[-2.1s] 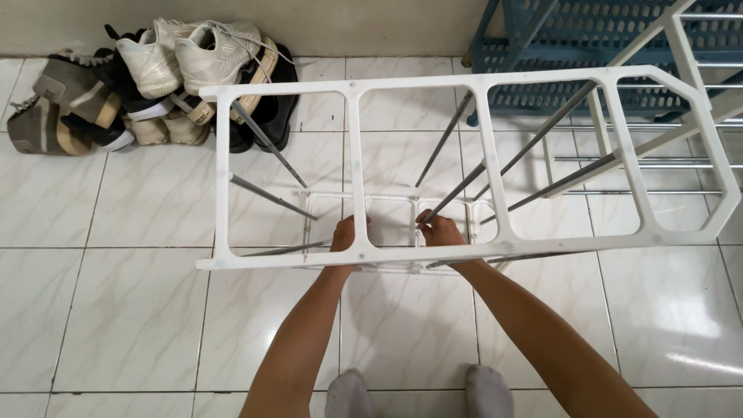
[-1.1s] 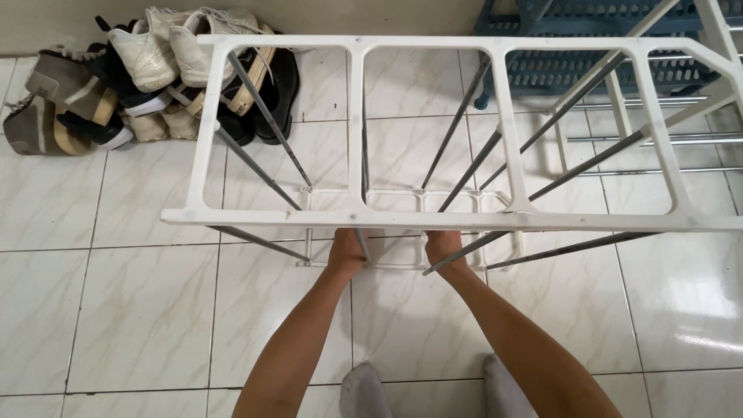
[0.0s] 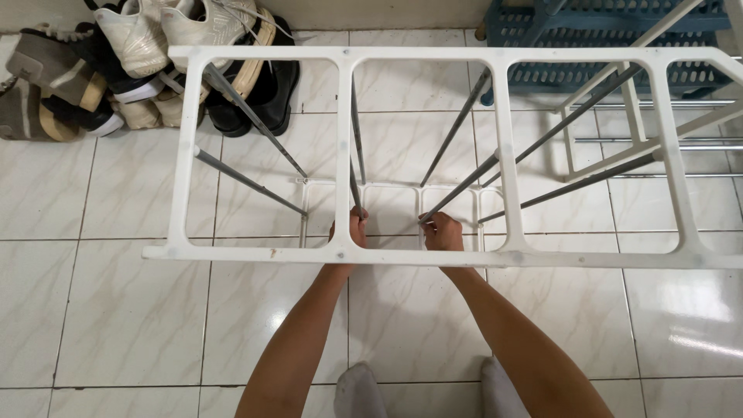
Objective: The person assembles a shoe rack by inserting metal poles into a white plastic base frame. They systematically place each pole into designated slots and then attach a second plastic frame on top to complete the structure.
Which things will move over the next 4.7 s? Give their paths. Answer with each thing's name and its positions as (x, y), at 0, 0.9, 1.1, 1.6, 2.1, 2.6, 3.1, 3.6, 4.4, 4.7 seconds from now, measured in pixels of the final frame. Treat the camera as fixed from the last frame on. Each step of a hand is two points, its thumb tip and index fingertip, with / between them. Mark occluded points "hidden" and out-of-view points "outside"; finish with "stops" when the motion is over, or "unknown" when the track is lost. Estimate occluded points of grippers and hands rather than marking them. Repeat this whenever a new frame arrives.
white plastic shoe rack with gray metal poles: (441, 168) (438, 172) (431, 166) (432, 151) (421, 132) (369, 129) (374, 151) (374, 157) stops
left hand: (360, 220)/(364, 214) (362, 217)/(363, 211) (363, 216)/(363, 211) (362, 218)/(357, 207) (378, 262)/(372, 257) (458, 247)/(457, 238) (485, 247)/(474, 216) (488, 249)/(475, 221) (489, 248)/(475, 220) (490, 244)/(476, 219)
right hand: (425, 225)/(421, 217) (425, 218)/(423, 216) (423, 214)/(423, 213) (430, 211)/(427, 199) (459, 252)/(455, 244) (495, 225)/(493, 216) (483, 207)/(480, 195) (486, 201)/(483, 198) stops

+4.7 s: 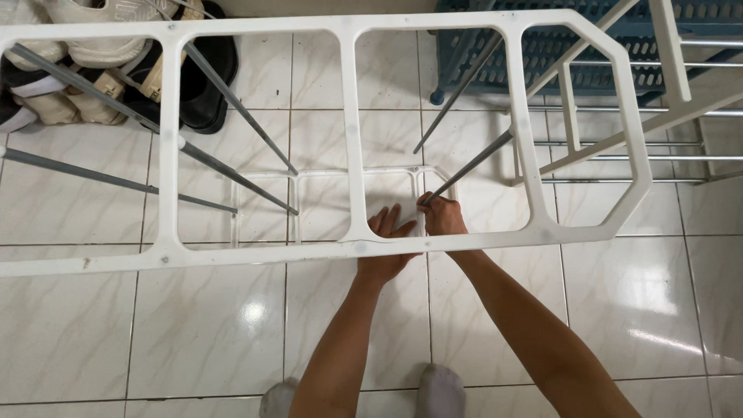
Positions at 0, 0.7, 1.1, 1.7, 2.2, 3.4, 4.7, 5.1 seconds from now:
white plastic shoe rack with gray metal poles: (305, 154) (298, 134) (303, 137) (301, 147) (300, 144) (316, 218) (304, 182) (301, 166)
left hand: (424, 247)/(412, 220) (414, 249)/(408, 220) (401, 245)/(403, 238) (400, 251)/(399, 247) (395, 253)/(396, 240) (408, 209)/(409, 179) (397, 210)/(405, 179) (415, 239)/(411, 200)
right hand: (424, 204)/(420, 203) (424, 254)/(422, 242) (421, 242)/(420, 238) (419, 244)/(419, 243) (433, 226)/(427, 223) (425, 177)/(423, 172) (431, 186)/(428, 174) (422, 213)/(417, 207)

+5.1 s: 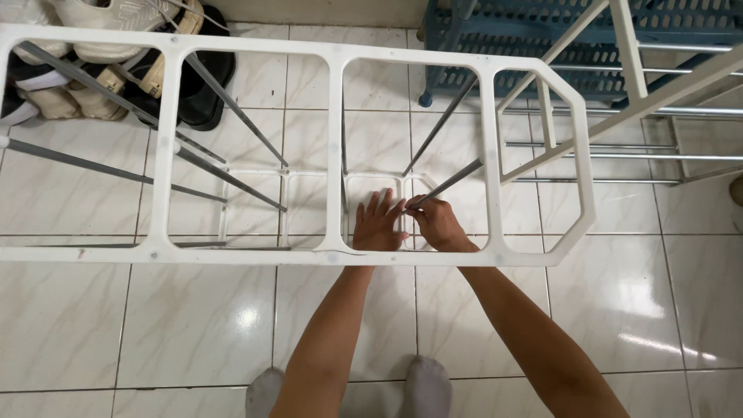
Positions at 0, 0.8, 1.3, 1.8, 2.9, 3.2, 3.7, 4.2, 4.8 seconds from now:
white plastic shoe rack with gray metal poles: (296, 166) (307, 143) (309, 132) (318, 121) (348, 107) (356, 98) (358, 96) (356, 98) (352, 110)
left hand: (407, 238)/(403, 199) (402, 239)/(398, 212) (373, 243)/(385, 236) (371, 236)/(385, 230) (334, 231)/(340, 228) stops
right hand: (413, 211)/(408, 205) (414, 204)/(412, 202) (408, 239)/(411, 233) (409, 230)/(413, 230) (356, 221)/(349, 216) (360, 222)/(352, 217) (363, 221)/(355, 217) (357, 220)/(354, 218) (365, 220)/(358, 220)

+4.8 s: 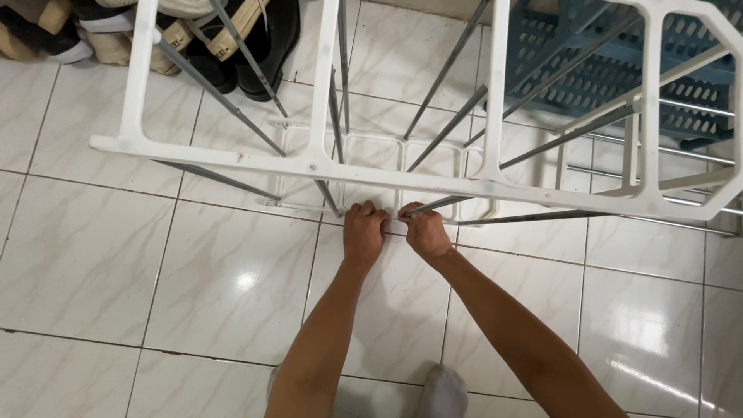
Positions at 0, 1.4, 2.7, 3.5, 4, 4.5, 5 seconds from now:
white plastic shoe rack with gray metal poles: (418, 104) (426, 157) (437, 206) (434, 210) (437, 230) (437, 190) (444, 169)
left hand: (381, 222)/(387, 220) (393, 228)/(395, 222) (402, 208)/(407, 178) (403, 204)/(406, 178) (403, 204)/(405, 179) (398, 212)/(401, 188) (382, 265)/(387, 252)
right hand: (411, 220)/(404, 219) (422, 205)/(413, 198) (427, 176)/(425, 172) (427, 177)/(425, 175) (431, 183)/(424, 176) (433, 214)/(430, 190) (403, 260)/(407, 250)

